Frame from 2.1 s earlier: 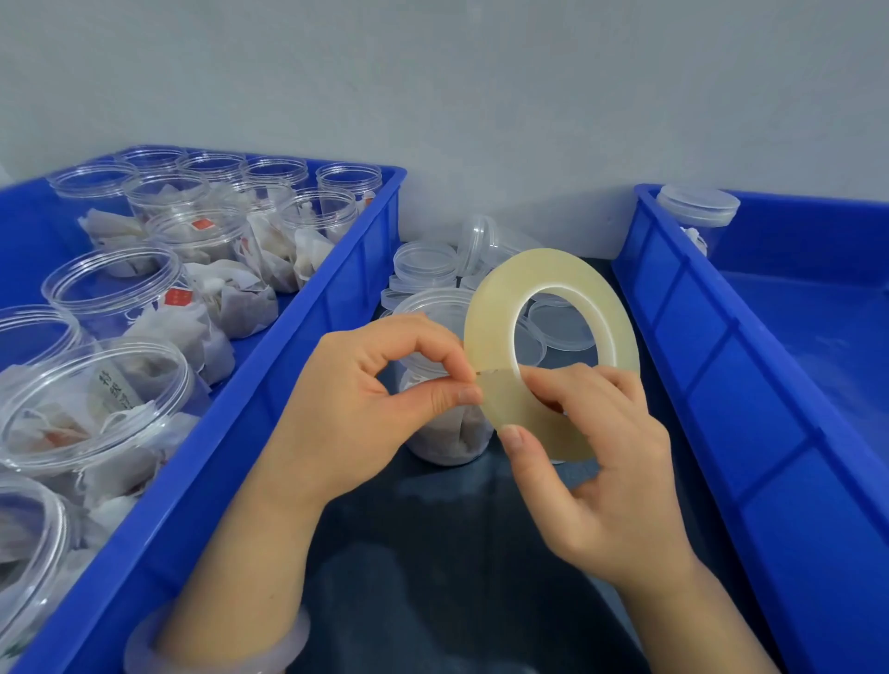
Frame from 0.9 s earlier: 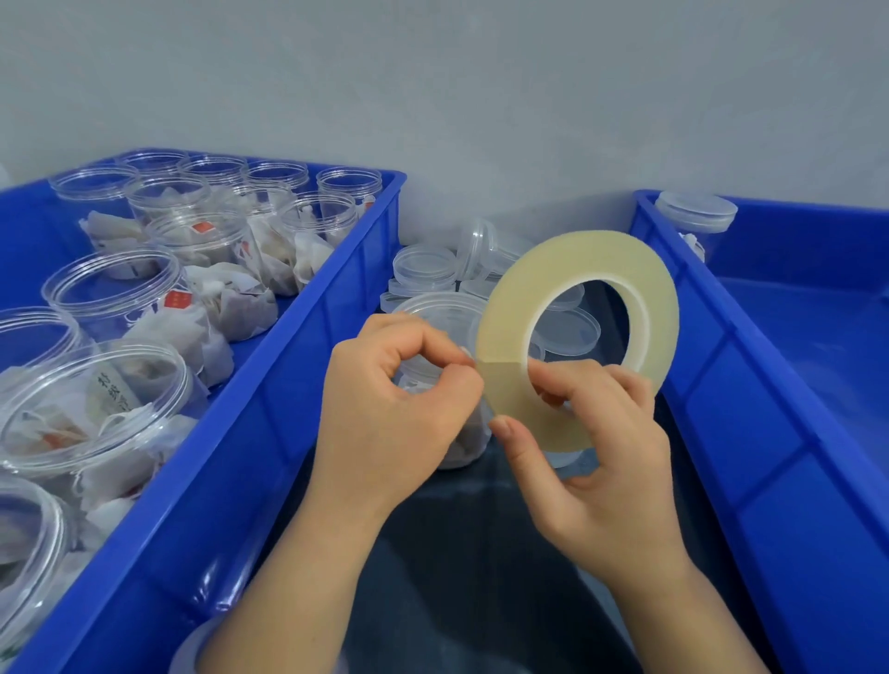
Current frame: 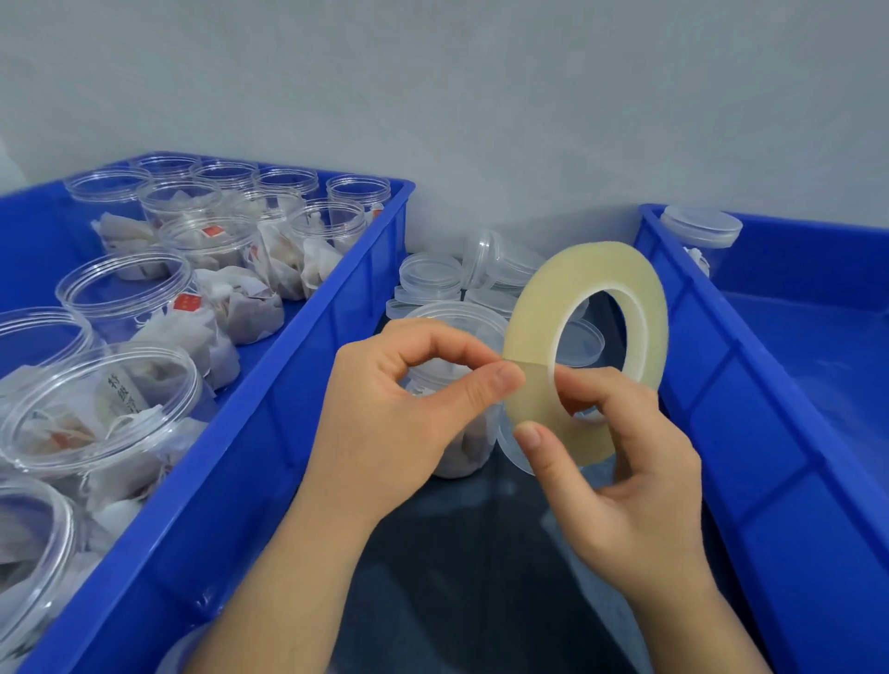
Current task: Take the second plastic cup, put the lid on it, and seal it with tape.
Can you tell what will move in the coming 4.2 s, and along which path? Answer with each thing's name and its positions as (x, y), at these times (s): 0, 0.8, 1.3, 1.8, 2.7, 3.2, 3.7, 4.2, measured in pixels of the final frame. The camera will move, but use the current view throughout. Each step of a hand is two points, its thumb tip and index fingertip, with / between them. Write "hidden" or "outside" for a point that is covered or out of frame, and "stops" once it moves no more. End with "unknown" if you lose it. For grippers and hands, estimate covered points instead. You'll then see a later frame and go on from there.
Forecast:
roll of clear yellowish tape: (585, 353) (570, 372) (572, 388) (581, 396) (595, 398) (633, 359) (624, 360) (597, 374)
left hand: (523, 370)/(510, 355) (519, 395)/(521, 365) (505, 410)/(488, 409) (507, 423)/(491, 431) (511, 412)/(503, 422) (543, 390)/(564, 371) (533, 400)/(553, 396) (495, 423)/(511, 439)
right hand: (528, 425)/(540, 386) (529, 435)/(522, 401) (518, 455)/(512, 433) (545, 448)/(525, 431) (556, 447)/(535, 431) (563, 430)/(576, 390) (553, 434)/(553, 400) (517, 459)/(528, 431)

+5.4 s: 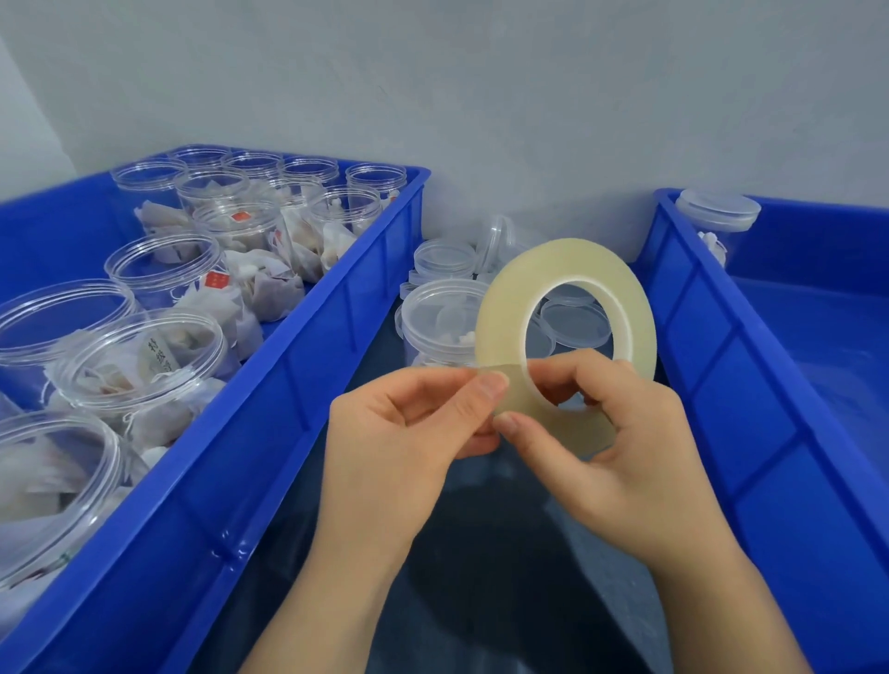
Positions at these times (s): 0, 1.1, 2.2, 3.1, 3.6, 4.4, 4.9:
roll of clear yellowish tape: (565, 347) (566, 348) (545, 371) (540, 376) (534, 375) (528, 373) (522, 368)
left hand: (541, 402)/(514, 381) (495, 385)/(495, 392) (585, 422)/(570, 342) (582, 420)/(569, 356) (566, 420)/(559, 355) (561, 432)/(554, 362) (548, 421)/(537, 356)
right hand: (499, 421)/(501, 395) (513, 422)/(515, 397) (578, 404)/(577, 441) (589, 403)/(571, 419) (573, 395)/(571, 387) (553, 398)/(555, 409) (554, 387)/(538, 374)

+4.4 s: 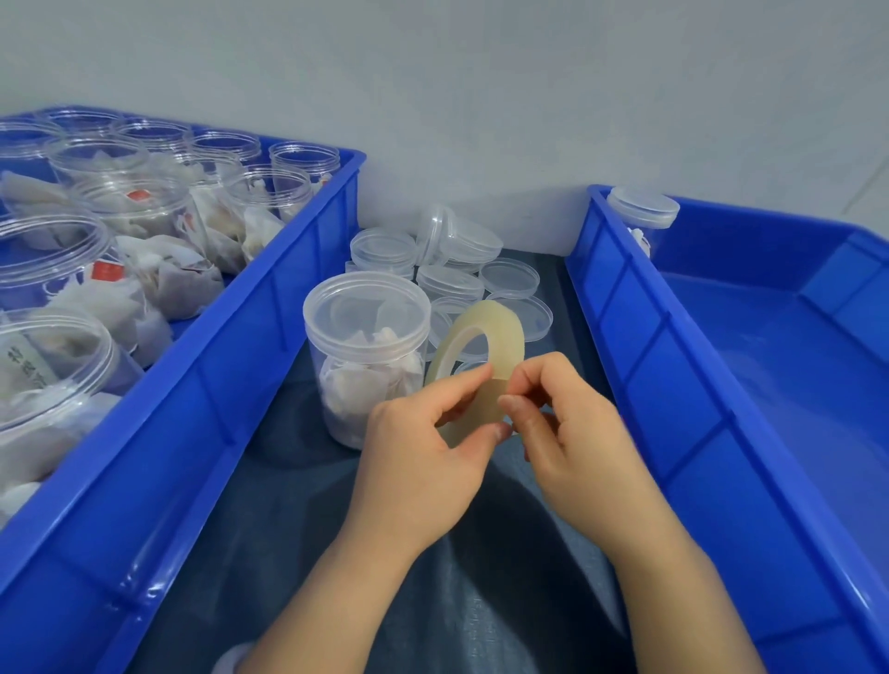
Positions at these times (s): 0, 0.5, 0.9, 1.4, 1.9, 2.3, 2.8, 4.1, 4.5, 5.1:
roll of clear yellowish tape: (475, 371) (469, 365) (469, 368) (475, 356) (490, 384) (541, 361) (527, 376) (501, 335) (516, 319) (505, 325)
left hand: (510, 430)/(501, 359) (496, 418)/(484, 352) (507, 423)/(495, 359) (479, 396)/(486, 332) (448, 369)/(457, 373) (468, 393)/(471, 341) (456, 373)/(443, 369) (434, 366)/(396, 281) (426, 353)/(432, 341) (427, 347)/(415, 335)
right hand: (500, 396)/(504, 408) (502, 385)/(485, 372) (497, 386)/(505, 398) (447, 435)/(476, 364) (430, 442)/(483, 335) (447, 424)/(505, 352) (451, 410)/(464, 366) (462, 359)/(463, 367) (461, 374)/(449, 350) (443, 377)/(441, 347)

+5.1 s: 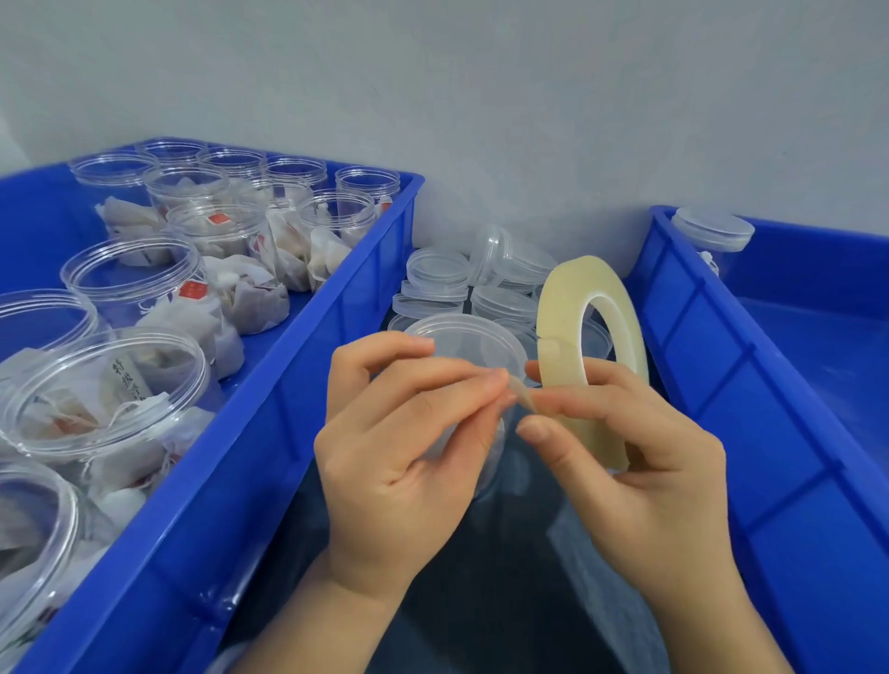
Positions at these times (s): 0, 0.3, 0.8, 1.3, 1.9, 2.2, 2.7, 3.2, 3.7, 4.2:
roll of clear yellowish tape: (593, 361) (588, 361) (595, 368) (601, 367) (595, 368) (579, 368) (572, 369) (590, 372) (584, 380) (602, 385)
left hand: (507, 379)/(500, 368) (514, 388)/(518, 379) (518, 394)/(525, 396) (516, 391)/(529, 387) (505, 389)/(506, 368) (507, 388)/(506, 360) (516, 391)/(527, 377) (480, 376)/(480, 395) (486, 403)/(493, 378) (464, 375)/(479, 386)
right hand: (526, 412)/(523, 380) (537, 413)/(520, 412) (531, 411)/(511, 407) (531, 410)/(513, 391) (505, 416)/(514, 381) (537, 409)/(511, 384) (515, 408)/(510, 407) (515, 435)/(496, 416) (515, 441)/(495, 424) (519, 442)/(535, 329)

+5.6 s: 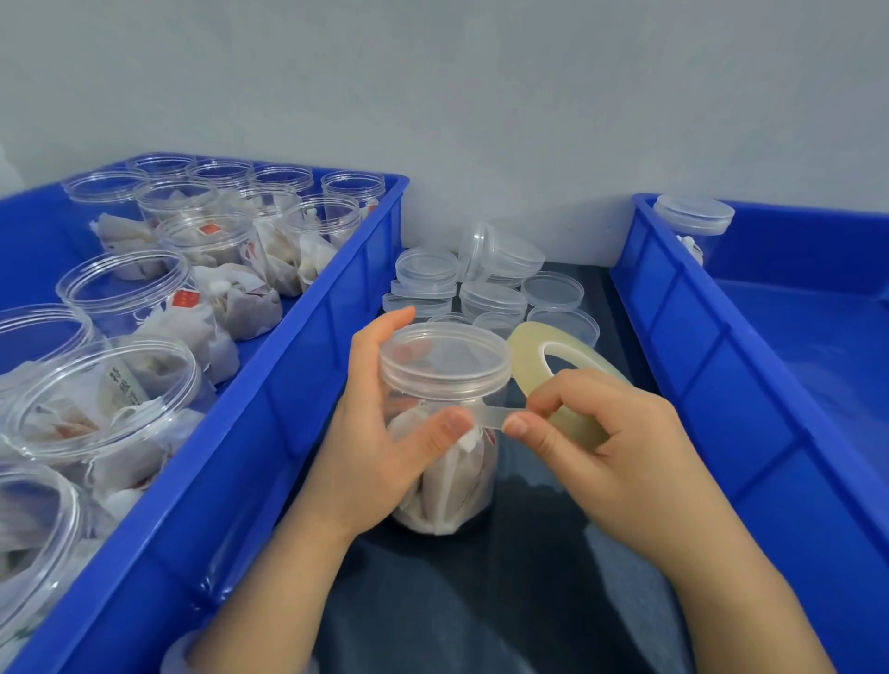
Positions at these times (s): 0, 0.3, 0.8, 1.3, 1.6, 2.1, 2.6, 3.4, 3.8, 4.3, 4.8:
roll of clear yellowish tape: (569, 386) (564, 379) (586, 378) (590, 378) (572, 389) (560, 400) (566, 395) (537, 344) (528, 356) (529, 370) (576, 378)
lidded clear plastic cup of tea bags: (443, 428) (446, 435) (447, 435) (450, 442) (442, 448) (435, 460) (430, 404) (421, 404) stops
left hand: (480, 408)/(424, 314) (510, 444)/(441, 319) (516, 462)/(437, 317) (519, 462)/(444, 328) (473, 416)/(440, 337) (449, 404)/(430, 342) (474, 425)/(402, 332) (476, 395)/(425, 295) (436, 355)/(422, 308) (422, 344)/(429, 339) (488, 416)/(449, 340)
right hand: (512, 420)/(526, 437) (511, 423)/(517, 434) (506, 452)/(513, 443) (511, 436)/(517, 445) (476, 427)/(506, 428) (534, 422)/(502, 379) (537, 385)/(536, 404) (500, 454)/(485, 441) (494, 466)/(478, 457) (490, 465)/(469, 474) (533, 407)/(542, 426)

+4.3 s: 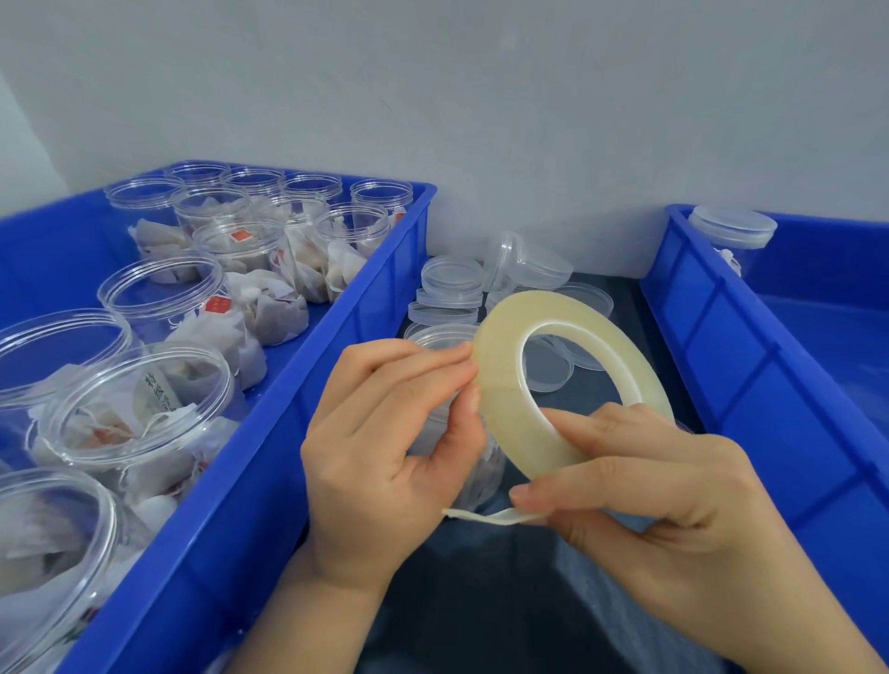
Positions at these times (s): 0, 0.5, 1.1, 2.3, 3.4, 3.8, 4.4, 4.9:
roll of clear yellowish tape: (572, 392) (620, 401) (601, 399) (590, 379) (591, 382) (609, 373) (605, 375) (597, 376)
left hand: (459, 361)/(465, 355) (526, 437)/(484, 356) (520, 410)/(516, 392) (533, 413)/(533, 374) (519, 425)/(530, 394) (520, 433)/(529, 414) (535, 453)/(536, 454) (553, 448)/(568, 442)
right hand: (530, 491)/(507, 500) (573, 429)/(582, 450) (558, 432)/(536, 407) (546, 449)/(535, 434) (538, 447)/(524, 426) (519, 443)/(524, 428) (535, 455)/(527, 451) (559, 456)/(544, 471)

